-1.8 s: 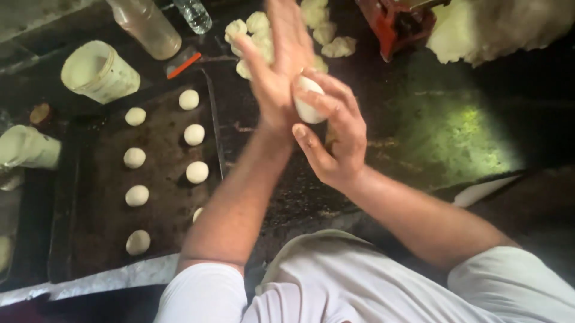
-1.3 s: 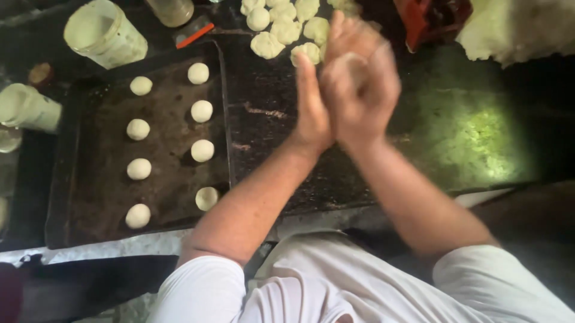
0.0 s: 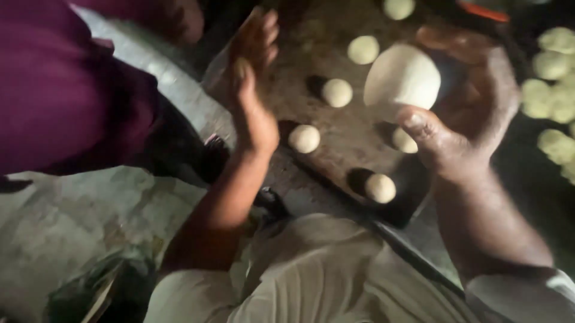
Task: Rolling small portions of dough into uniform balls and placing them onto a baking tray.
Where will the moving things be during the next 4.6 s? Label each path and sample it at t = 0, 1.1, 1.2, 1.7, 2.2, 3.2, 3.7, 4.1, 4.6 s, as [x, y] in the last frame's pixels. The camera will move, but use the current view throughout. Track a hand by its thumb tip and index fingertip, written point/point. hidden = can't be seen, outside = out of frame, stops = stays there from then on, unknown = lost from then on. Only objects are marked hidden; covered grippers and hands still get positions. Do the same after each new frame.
small dough ball: [402, 81] [241, 95] [246, 93] [246, 81] stops
small dough ball: [555, 144] [555, 144] [555, 144] [555, 144] [515, 143] [500, 231] [500, 231] [496, 220] [562, 239]
left hand: [241, 65]/[258, 31] [245, 97]/[245, 78] [246, 94]/[245, 71] [226, 69]/[232, 64] [292, 107]/[295, 96] [351, 110]/[349, 110] [358, 131]/[360, 127] [417, 170]/[420, 166] outside
right hand: [382, 107]/[415, 47] [487, 249]/[490, 243] [490, 245]/[493, 240] [464, 214]/[464, 209] [497, 146]/[511, 140] outside [552, 232]/[517, 208] [463, 221]/[479, 208] outside

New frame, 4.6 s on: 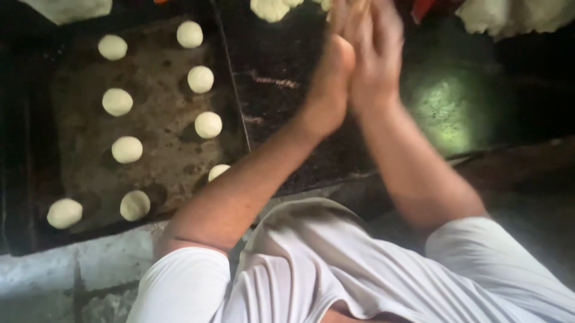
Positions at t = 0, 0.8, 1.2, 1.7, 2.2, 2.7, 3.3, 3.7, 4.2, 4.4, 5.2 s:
small dough ball: [329, 94] [363, 47] [417, 30] [413, 68] [276, 124] [71, 209] outside outside [55, 184] [30, 181] outside
small dough ball: [337, 1] [337, 1] [337, 1] [337, 1] [337, 1] [337, 1] [337, 1] [337, 1] [337, 1] [338, 8] [344, 33]
left hand: [331, 50]/[339, 1] outside outside outside [318, 23]/outside [21, 166]/[17, 54] outside outside [47, 179]/[25, 170] [15, 180]/[0, 170] [76, 186]/[56, 167]
right hand: [347, 31]/outside [353, 58]/[345, 27] outside [410, 62]/[410, 29] [363, 64]/[358, 38] [73, 199]/[65, 130] outside [41, 175]/[4, 142] [318, 106]/[315, 98] [326, 122]/[324, 116] [339, 37]/[343, 34]

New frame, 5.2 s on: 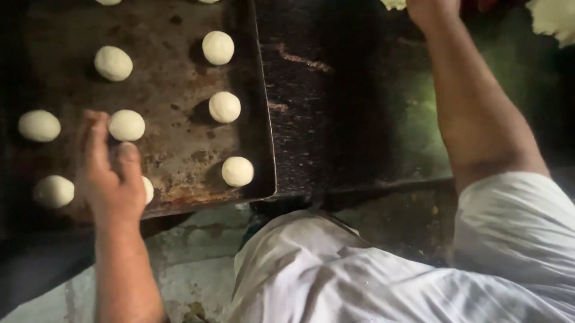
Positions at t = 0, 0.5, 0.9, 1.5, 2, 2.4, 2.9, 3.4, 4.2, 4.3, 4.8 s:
small dough ball: outside [438, 11] [390, 89] [390, 89] [321, 75] [353, 30] [321, 10] outside [133, 18] outside outside
left hand: [128, 143]/[103, 118] [132, 160]/[124, 141] [159, 147]/[160, 147] [187, 141]/[189, 138] [320, 48]/[319, 3] outside outside outside outside outside outside
right hand: outside [448, 20]/[443, 13] [415, 43]/[407, 56] [426, 29]/[415, 16] [348, 75]/[353, 27] [384, 35]/outside [338, 15]/outside outside [115, 98]/outside [95, 121]/[55, 20] outside

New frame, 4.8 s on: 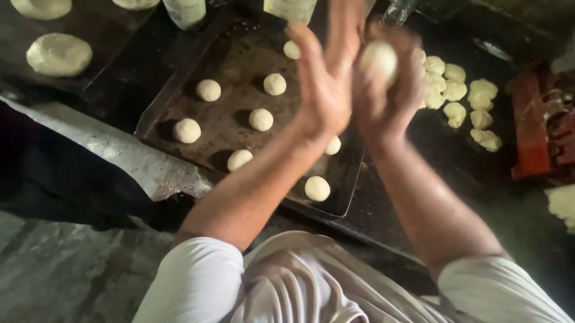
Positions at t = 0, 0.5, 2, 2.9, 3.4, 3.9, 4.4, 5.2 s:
small dough ball: [378, 63] [265, 97] [243, 73] [258, 60] stops
small dough ball: [486, 139] [486, 139] [486, 139] [536, 178] [438, 210] [456, 207] [434, 200] [434, 200]
left hand: [288, 41]/outside [192, 51]/outside [235, 74]/[236, 72] [289, 153]/[294, 144] [319, 151]/[322, 145] [314, 158]/[317, 152] [318, 150]/[319, 148] [326, 162]/[328, 159]
right hand: [364, 75]/[370, 45] [246, 91]/[264, 56] [431, 212]/[431, 208] [528, 189]/[535, 185] [515, 181]/[500, 183] [482, 164]/[452, 166] [574, 177]/[524, 175] [488, 173]/[470, 176]

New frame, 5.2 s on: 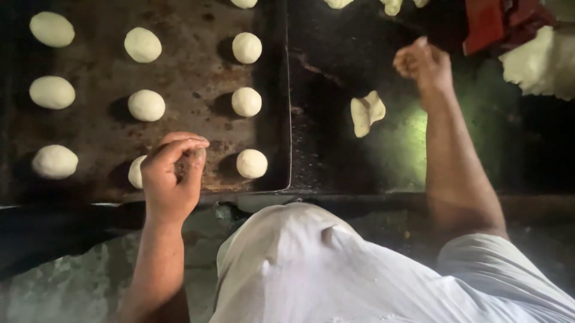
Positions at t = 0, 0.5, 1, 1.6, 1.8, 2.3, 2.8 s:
small dough ball: [367, 112] [387, 76] [397, 62] [361, 27] [346, 9] outside outside
left hand: [203, 150]/[204, 145] [325, 131]/[322, 98] outside outside outside [150, 10]/outside [60, 14]/outside
right hand: [417, 44]/[400, 55] [381, 88]/[389, 67] [407, 99]/[423, 37] [393, 72]/[392, 0] [350, 84]/[346, 3] outside [188, 42]/outside

